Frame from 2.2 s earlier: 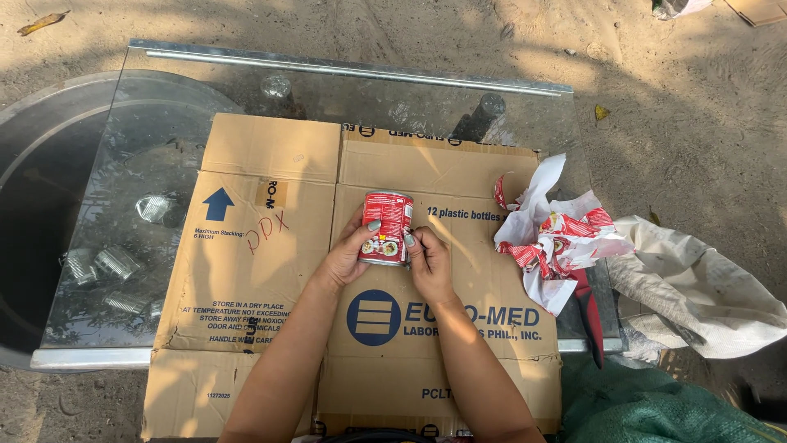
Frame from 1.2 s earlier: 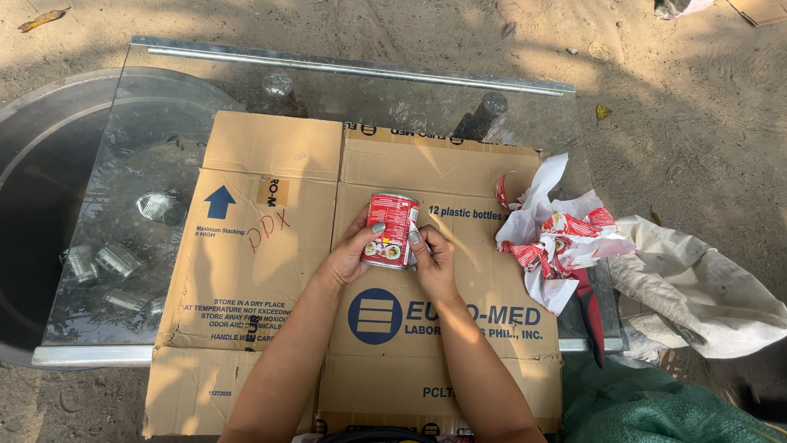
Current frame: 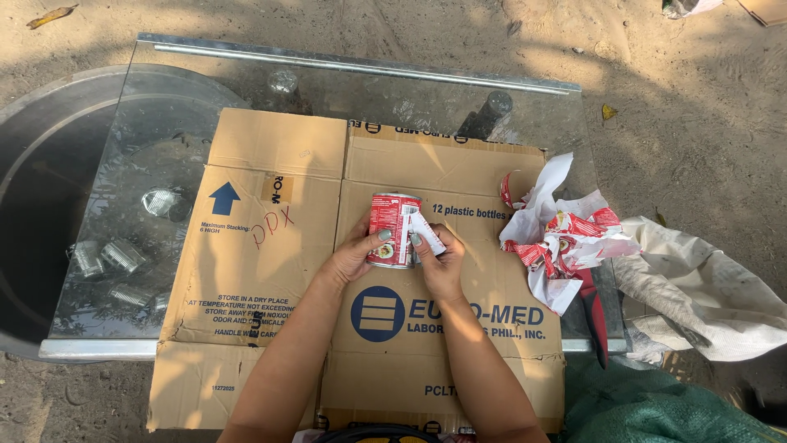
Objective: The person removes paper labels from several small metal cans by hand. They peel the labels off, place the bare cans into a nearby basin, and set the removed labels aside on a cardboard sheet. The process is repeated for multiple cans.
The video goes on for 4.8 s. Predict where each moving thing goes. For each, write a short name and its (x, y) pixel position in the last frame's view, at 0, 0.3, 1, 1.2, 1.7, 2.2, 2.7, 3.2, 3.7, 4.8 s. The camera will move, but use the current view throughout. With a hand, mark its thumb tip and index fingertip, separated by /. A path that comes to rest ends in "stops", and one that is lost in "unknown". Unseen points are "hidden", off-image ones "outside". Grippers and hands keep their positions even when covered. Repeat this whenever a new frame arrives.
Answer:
small ribbed metal can: (393, 230) (397, 232) (392, 233) (392, 234) (396, 231) (394, 237) (401, 246) (399, 253) stops
red and white paper label: (403, 231) (408, 233) (408, 233) (408, 232) (406, 234) (401, 238) (413, 246) (414, 252) (419, 253) (427, 249)
left hand: (385, 237)/(389, 209) (384, 237)/(392, 214) (382, 240)/(390, 213) (382, 242)/(389, 213) (408, 254)/(389, 186) (404, 259)/(388, 189) (404, 252)/(399, 208) (401, 260)/(397, 218) (400, 262)/(398, 227) (395, 254)/(389, 231)
right hand: (411, 234)/(419, 249) (424, 231)/(428, 247) (421, 234)/(421, 231) (423, 232)/(423, 228) (411, 237)/(419, 211) (411, 244)/(420, 222) (426, 241)/(428, 244) (429, 249)/(429, 242) (432, 243)/(426, 254) (429, 248)/(434, 239)

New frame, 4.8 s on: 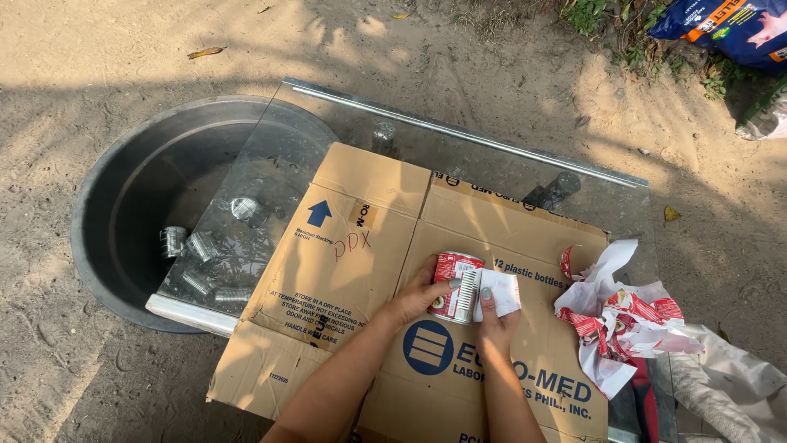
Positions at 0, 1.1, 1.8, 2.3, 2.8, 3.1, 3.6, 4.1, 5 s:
red and white paper label: (483, 292) (490, 291) (496, 293) (495, 291) (501, 288) (503, 289) (509, 293) (513, 295) (512, 300)
right hand: (483, 294)/(489, 287) (486, 298)/(486, 290) (482, 302)/(487, 289) (480, 304)/(484, 291) (475, 298)/(484, 284) (481, 297)/(490, 287) (484, 297)/(496, 286) (499, 299)/(496, 293) (500, 305)/(497, 292)

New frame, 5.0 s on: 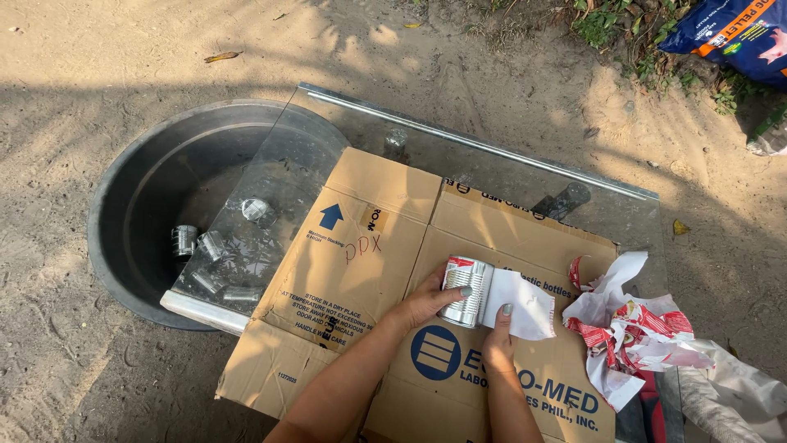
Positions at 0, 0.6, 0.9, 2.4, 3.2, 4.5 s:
small ribbed metal can: (465, 290) (463, 294) (465, 292) (459, 277) stops
red and white paper label: (519, 305) (520, 306) (527, 303) (494, 292) (504, 293) (517, 286)
right hand: (507, 310)/(504, 297) (510, 312)/(502, 302) (512, 312)/(510, 304) (469, 296)/(489, 281) (499, 303)/(507, 288) (516, 294)/(505, 283)

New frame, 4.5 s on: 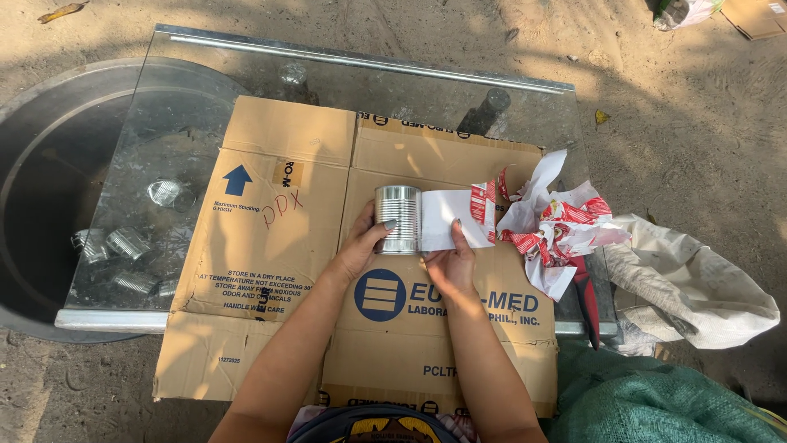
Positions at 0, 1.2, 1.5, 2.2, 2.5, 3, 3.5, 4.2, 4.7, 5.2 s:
small ribbed metal can: (397, 220) (377, 215) (365, 210) (380, 221) (386, 221) (388, 225) stops
red and white paper label: (459, 218) (466, 224) (429, 238) (556, 207) (609, 270) (656, 224) (644, 249) (596, 226) stops
left hand: (396, 228)/(393, 202) (349, 203)/(385, 202) (338, 200)/(377, 196) (359, 213)/(395, 202) (365, 217)/(400, 208) (368, 220)/(402, 209) (371, 220)/(404, 210) (372, 223)/(404, 213) (373, 223)/(404, 211) (372, 220)/(397, 214)
right hand: (458, 227)/(447, 218) (455, 226)/(445, 225) (466, 230)/(464, 211) (573, 251)/(586, 251) (642, 248)/(630, 250) (658, 225)/(677, 224) (667, 236)/(655, 233) (611, 214)/(615, 195) (592, 250)/(601, 223) (415, 253)/(426, 217)

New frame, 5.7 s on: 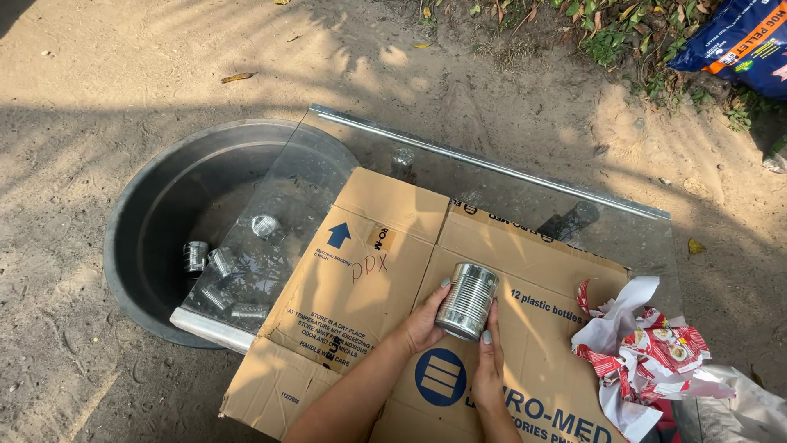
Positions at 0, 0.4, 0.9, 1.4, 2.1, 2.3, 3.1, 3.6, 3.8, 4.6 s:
small ribbed metal can: (467, 300) (457, 301) (365, 284) (269, 207) stops
small metal can with red label: hidden hidden hidden hidden hidden hidden outside outside outside (497, 336)
left hand: (449, 285)/(470, 288) (430, 289)/(444, 307) (327, 299)/(337, 275) (158, 231)/(159, 242) (447, 368)/(459, 339) outside/(556, 432) outside outside outside (476, 300)/(504, 322)
right hand: (488, 334)/(495, 304) (480, 332)/(478, 302) (386, 300)/(377, 272) (243, 216)/(241, 193) (517, 380)/(508, 350) outside/(619, 442) outside outside outside (533, 369)/(513, 329)

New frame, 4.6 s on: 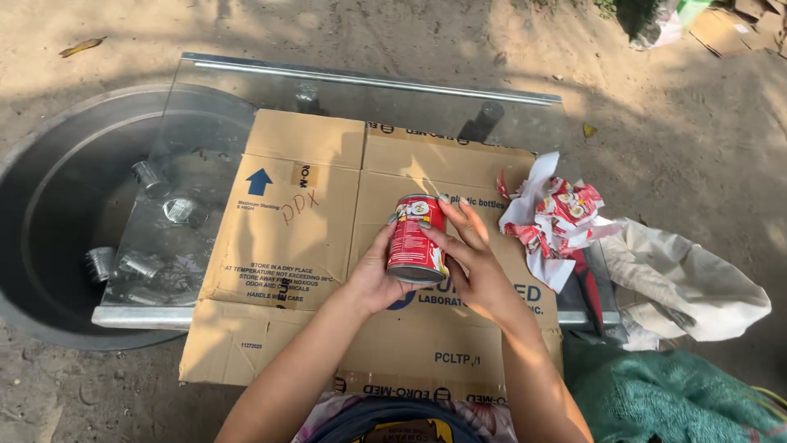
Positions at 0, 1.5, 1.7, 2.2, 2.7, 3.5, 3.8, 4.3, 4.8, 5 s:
small metal can with red label: (417, 240) (408, 223) (408, 222) (419, 217) (417, 235) (415, 242) (412, 248) (401, 269) stops
left hand: (393, 215)/(425, 230) (401, 241)/(403, 207) (401, 252)/(402, 212) (357, 202)/(403, 202) (414, 252)/(410, 201) (413, 254)/(412, 206) (416, 260)/(413, 209) (405, 278)/(404, 236) stops
right hand: (451, 258)/(424, 225) (428, 225)/(433, 194) (427, 230)/(429, 197) (437, 226)/(454, 190) (433, 225)/(433, 204) (436, 240)/(439, 214) (441, 244)/(440, 221) (442, 253)/(431, 240) (424, 250)/(425, 240) (428, 248)/(425, 239)

